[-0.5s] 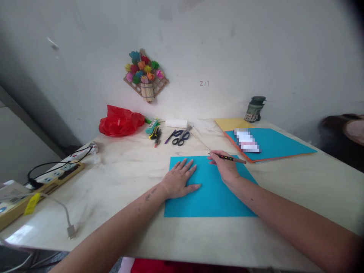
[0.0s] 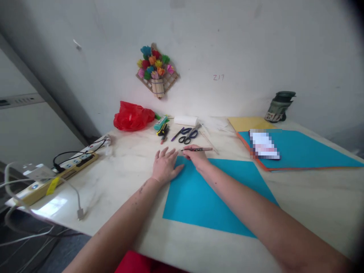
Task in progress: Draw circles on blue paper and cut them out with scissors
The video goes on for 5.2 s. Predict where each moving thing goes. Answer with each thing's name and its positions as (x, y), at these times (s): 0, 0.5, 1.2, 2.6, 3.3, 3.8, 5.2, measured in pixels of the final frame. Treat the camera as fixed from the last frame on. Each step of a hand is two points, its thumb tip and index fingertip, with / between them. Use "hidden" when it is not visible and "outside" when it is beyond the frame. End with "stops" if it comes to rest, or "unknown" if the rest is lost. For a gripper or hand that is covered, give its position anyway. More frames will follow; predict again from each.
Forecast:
right hand: (184, 150)/(185, 148) (185, 151)/(186, 153) (182, 154)/(183, 154) stops

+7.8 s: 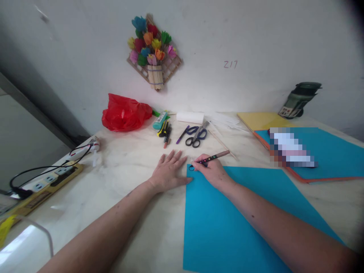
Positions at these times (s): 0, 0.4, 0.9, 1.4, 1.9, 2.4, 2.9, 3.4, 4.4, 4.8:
black brush pen with rose-gold end: (210, 159) (210, 159) (210, 158) (213, 157) (213, 157) (221, 155) (222, 156) (217, 158) (215, 157) (212, 158)
right hand: (193, 163)/(194, 164) (193, 163)/(194, 164) (194, 162)/(195, 164) (197, 161)/(199, 164) (197, 162)/(199, 166) (203, 157)/(205, 162) (203, 158)/(204, 160) (200, 161)/(201, 161) (199, 161)/(199, 163) (197, 163)/(198, 166)

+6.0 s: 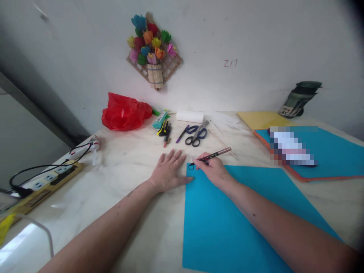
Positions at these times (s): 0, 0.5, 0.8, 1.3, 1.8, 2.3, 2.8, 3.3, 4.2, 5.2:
black brush pen with rose-gold end: (211, 156) (212, 156) (213, 150) (209, 150) (211, 152) (208, 154) (207, 153) (207, 152) (195, 139) (215, 125)
small pen cap: (169, 140) (169, 140) (169, 140) (169, 140) (169, 140) (169, 140) (169, 140) (169, 140) hidden (191, 141)
right hand: (194, 160)/(195, 163) (197, 160)/(197, 162) (200, 153)/(203, 164) (198, 153)/(204, 165) (197, 155)/(197, 160) (194, 157)/(195, 162) (194, 156)/(194, 162) (197, 153)/(199, 163) (187, 137)/(190, 146) (204, 124)/(202, 130)

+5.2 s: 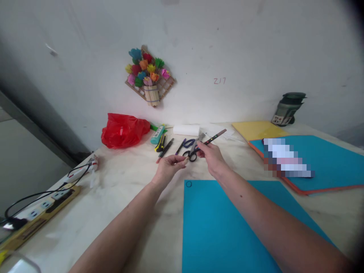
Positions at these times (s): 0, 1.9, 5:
black brush pen with rose-gold end: (208, 142) (173, 153) (173, 153)
red plastic bag: (125, 131) (121, 131) (123, 139)
left hand: (187, 162)/(186, 159) (134, 145)/(128, 136) (139, 146)/(139, 140)
right hand: (198, 141)/(197, 147) (166, 150)/(174, 153) (189, 151)/(188, 151)

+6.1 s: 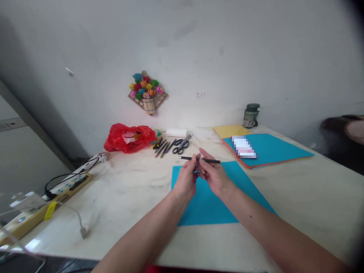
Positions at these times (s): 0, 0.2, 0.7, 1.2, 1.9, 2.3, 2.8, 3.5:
blue paper sheet: (215, 192) (215, 192) (215, 192) (189, 216) (190, 211) stops
black pencil: (200, 159) (209, 157) (225, 150) (223, 167) (231, 159) (234, 159) (233, 160) (228, 160)
left hand: (195, 156)/(203, 159) (202, 159)/(209, 164) (205, 212)/(210, 186) (204, 211)/(208, 185) (221, 198)/(222, 178) (224, 201)/(226, 183) (226, 200)/(223, 184) (225, 202)/(222, 185)
right hand: (201, 160)/(200, 150) (210, 151)/(203, 151) (223, 144)/(217, 147) (210, 162)/(208, 161) (215, 157)/(215, 158) (222, 158)/(223, 164) (221, 162)/(223, 166) (219, 162)/(220, 167)

